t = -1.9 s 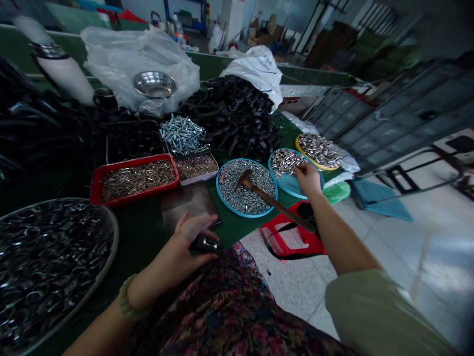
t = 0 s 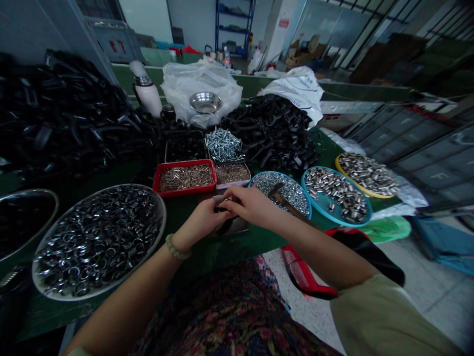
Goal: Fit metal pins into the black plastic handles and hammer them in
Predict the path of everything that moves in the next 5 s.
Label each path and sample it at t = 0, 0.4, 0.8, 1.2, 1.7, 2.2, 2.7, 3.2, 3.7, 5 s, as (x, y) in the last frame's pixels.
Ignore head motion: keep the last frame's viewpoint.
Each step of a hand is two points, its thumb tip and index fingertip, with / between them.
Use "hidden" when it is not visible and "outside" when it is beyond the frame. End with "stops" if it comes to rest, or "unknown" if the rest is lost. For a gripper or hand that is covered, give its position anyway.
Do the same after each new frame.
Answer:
black plastic handle body: (221, 207) (207, 199) (214, 220) (217, 218) (216, 227) (219, 222) (214, 223) (218, 223) (226, 219) (227, 206)
short silver metal sleeve: (256, 197) (210, 197) (213, 206) (222, 214) (219, 213) (231, 216) (232, 214) (232, 214) (233, 214) (238, 196)
curved black plastic lever: hidden hidden (237, 221) (252, 244) (235, 233) (223, 218) (215, 208) (220, 208) hidden (224, 221)
left hand: (236, 214)/(235, 205) (211, 202)/(210, 196) (217, 209)/(218, 209) (225, 222)/(226, 216) (222, 221)/(221, 212) (211, 211)/(219, 207) (196, 172)/(193, 173) (218, 207)/(222, 196) (222, 211)/(225, 209) (222, 213)/(229, 209)
right hand: (224, 200)/(225, 197) (249, 148)/(243, 147) (233, 194)/(233, 208) (225, 207)/(233, 223) (235, 197)/(229, 214) (201, 173)/(201, 175) (240, 207)/(239, 208) (237, 212)/(237, 213) (281, 205)/(283, 199) (273, 194)/(273, 187)

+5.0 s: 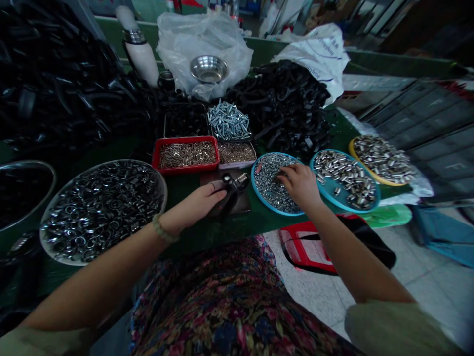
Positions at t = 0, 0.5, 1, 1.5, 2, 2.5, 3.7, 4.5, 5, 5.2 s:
hammer with wooden handle: (300, 190) (303, 195) (306, 199) (309, 204) (309, 204) (309, 204) (263, 184) (259, 195) (278, 193) (279, 196)
black plastic handle body: (230, 188) (222, 197) (222, 197) (230, 195) (230, 196) (230, 196) (225, 196) stops
short silver metal sleeve: (242, 178) hidden hidden hidden hidden hidden (231, 187) stops
curved black plastic lever: (226, 203) (236, 206) (236, 206) (238, 206) stops
left hand: (225, 195)/(232, 191) (232, 152)/(231, 155) (230, 145)/(233, 148) (228, 193)/(230, 193) (227, 196)/(225, 196) (226, 199)/(228, 199) (226, 208)/(228, 203) (229, 152)/(229, 156) (234, 151)/(234, 154) (232, 149)/(235, 152)
right hand: (279, 177)/(279, 170) (239, 154)/(239, 153) (238, 154)/(237, 154) (241, 173)/(239, 175) (234, 183)/(234, 185) (234, 185)/(234, 187) (257, 189)/(253, 174) (259, 200)/(253, 183) (272, 195)/(269, 183) (271, 198)/(268, 186)

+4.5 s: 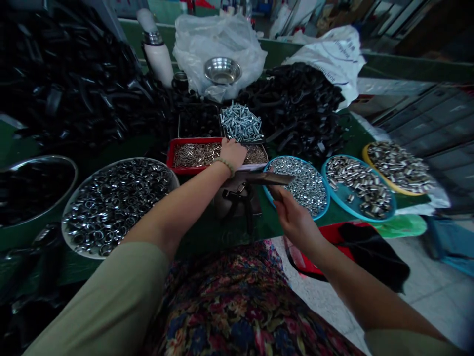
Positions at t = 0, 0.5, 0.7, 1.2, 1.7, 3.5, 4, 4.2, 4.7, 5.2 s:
hammer with wooden handle: (279, 198) (290, 196) (289, 199) (287, 201) (284, 205) (324, 213) stops
black plastic handle body: (233, 198) (233, 198) (233, 198) (239, 196) (239, 198) (236, 197) (239, 202) (241, 203) (241, 201) (205, 190)
short silver metal sleeve: (241, 188) (241, 188) (241, 188) (242, 188) hidden (244, 188) (240, 183) (243, 182) (243, 183) (197, 175)
curved black plastic lever: (249, 210) (249, 210) (249, 210) (251, 209) (251, 211) (251, 208) (261, 208) (262, 213) (266, 215) (216, 202)
left hand: (241, 152)/(241, 156) (246, 151)/(246, 155) (245, 149)/(247, 152) (243, 187)/(242, 188) (243, 194)/(246, 192) (56, 180)/(56, 178) (141, 174)/(141, 170) (223, 199)/(219, 194) (230, 201)/(224, 188) (205, 214)/(198, 198)
right hand: (274, 202)/(267, 185) (287, 198)/(283, 185) (286, 200)/(282, 188) (287, 203)/(282, 192) (284, 207)/(280, 194) unknown

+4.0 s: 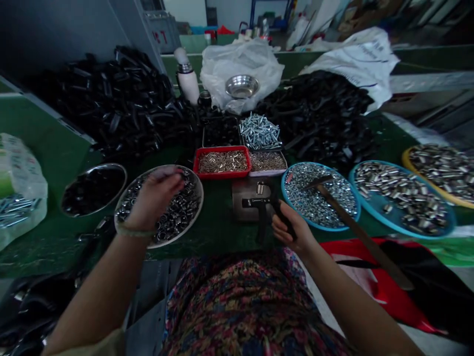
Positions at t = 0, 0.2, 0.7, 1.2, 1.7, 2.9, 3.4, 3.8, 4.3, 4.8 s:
black plastic handle body: (259, 207) (261, 207) (261, 205) (227, 194) (87, 241) hidden hidden hidden hidden hidden
short silver metal sleeve: (260, 189) (263, 187) (263, 188) (220, 180) hidden hidden hidden hidden hidden hidden
curved black plastic lever: (281, 215) (283, 219) (287, 221) (237, 205) hidden hidden hidden hidden hidden hidden
silver threaded bolt: hidden hidden hidden hidden hidden (292, 185) (276, 187) (276, 187) hidden hidden
small black plastic knob: hidden hidden hidden hidden hidden hidden hidden (218, 131) (262, 192) (252, 224)
left hand: (178, 176)/(177, 173) (245, 200)/(241, 196) (251, 203)/(246, 191) (228, 213)/(222, 198) (85, 248)/(80, 244) (214, 143)/(215, 141) (214, 147)/(218, 147) (220, 140)/(223, 135) (266, 207)/(260, 189) (247, 225)/(249, 211)
right hand: (280, 206)/(280, 211) (282, 207)/(281, 219) (284, 210)/(281, 215) (245, 201)/(238, 187) (267, 147)/(264, 148) (290, 187)/(289, 186) (276, 188)/(274, 186) (277, 190)/(277, 186) (262, 206)/(257, 196) (256, 227)/(256, 216)

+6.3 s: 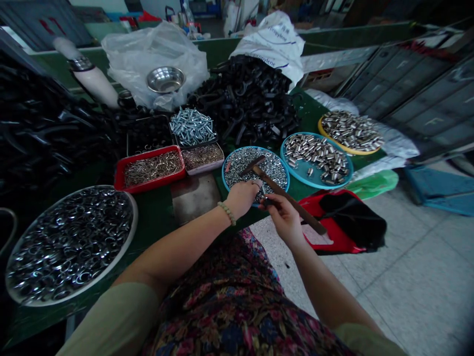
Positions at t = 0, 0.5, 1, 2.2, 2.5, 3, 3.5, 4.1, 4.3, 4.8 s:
silver threaded bolt: (263, 199) (247, 201) (214, 207) (197, 199) (197, 200) (176, 205) (187, 216) hidden hidden hidden
small black plastic knob: (267, 204) (251, 212) (225, 211) (206, 205) (205, 206) (200, 214) (195, 224) (195, 231) (192, 228) (181, 190)
black plastic handle body: hidden hidden hidden (52, 153) outside (159, 209) (171, 217) (177, 224) (177, 221) (168, 185)
left hand: (254, 192)/(257, 191) (242, 195)/(248, 190) (206, 212)/(206, 210) (77, 160)/(49, 150) (25, 131)/outside (169, 205)/(165, 196) (181, 211)/(179, 198) (189, 233)/(184, 211) (187, 232)/(184, 205) (170, 182)/(174, 174)
right hand: (269, 206)/(267, 197) (252, 214)/(247, 206) (223, 214)/(219, 209) (205, 208)/(206, 201) (204, 206)/(205, 200) (193, 221)/(175, 215) (199, 227)/(189, 221) (192, 233)/(196, 215) (186, 231)/(191, 216) (157, 162)/(159, 163)

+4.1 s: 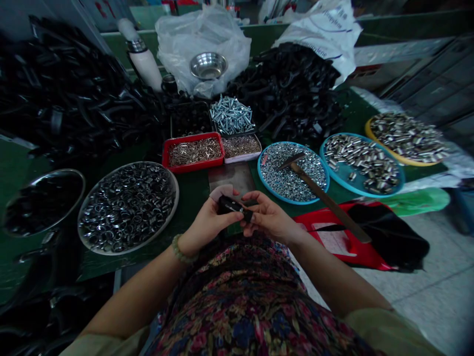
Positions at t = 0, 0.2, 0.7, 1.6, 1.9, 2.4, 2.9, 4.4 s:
small black plastic knob: (248, 215) (244, 211) (226, 175) hidden hidden hidden hidden hidden
black plastic handle body: (230, 206) (229, 203) (215, 168) (230, 189) (227, 185) (215, 180) (211, 182) (228, 184)
thin metal pin: hidden hidden hidden (213, 142) (233, 155) (247, 164) (246, 168) (247, 179)
left hand: (244, 216)/(235, 194) (241, 214)/(234, 189) (219, 166)/(219, 159) (234, 196)/(240, 177) (232, 195)/(236, 180) (201, 166)/(224, 165) (207, 169)/(223, 169) (229, 191)/(232, 173)
right hand: (250, 215)/(245, 200) (242, 213)/(239, 200) (206, 145)/(207, 147) (215, 144)/(212, 142) (238, 156)/(232, 157) (250, 166)/(249, 165) (248, 171)/(246, 169) (251, 182)/(247, 181)

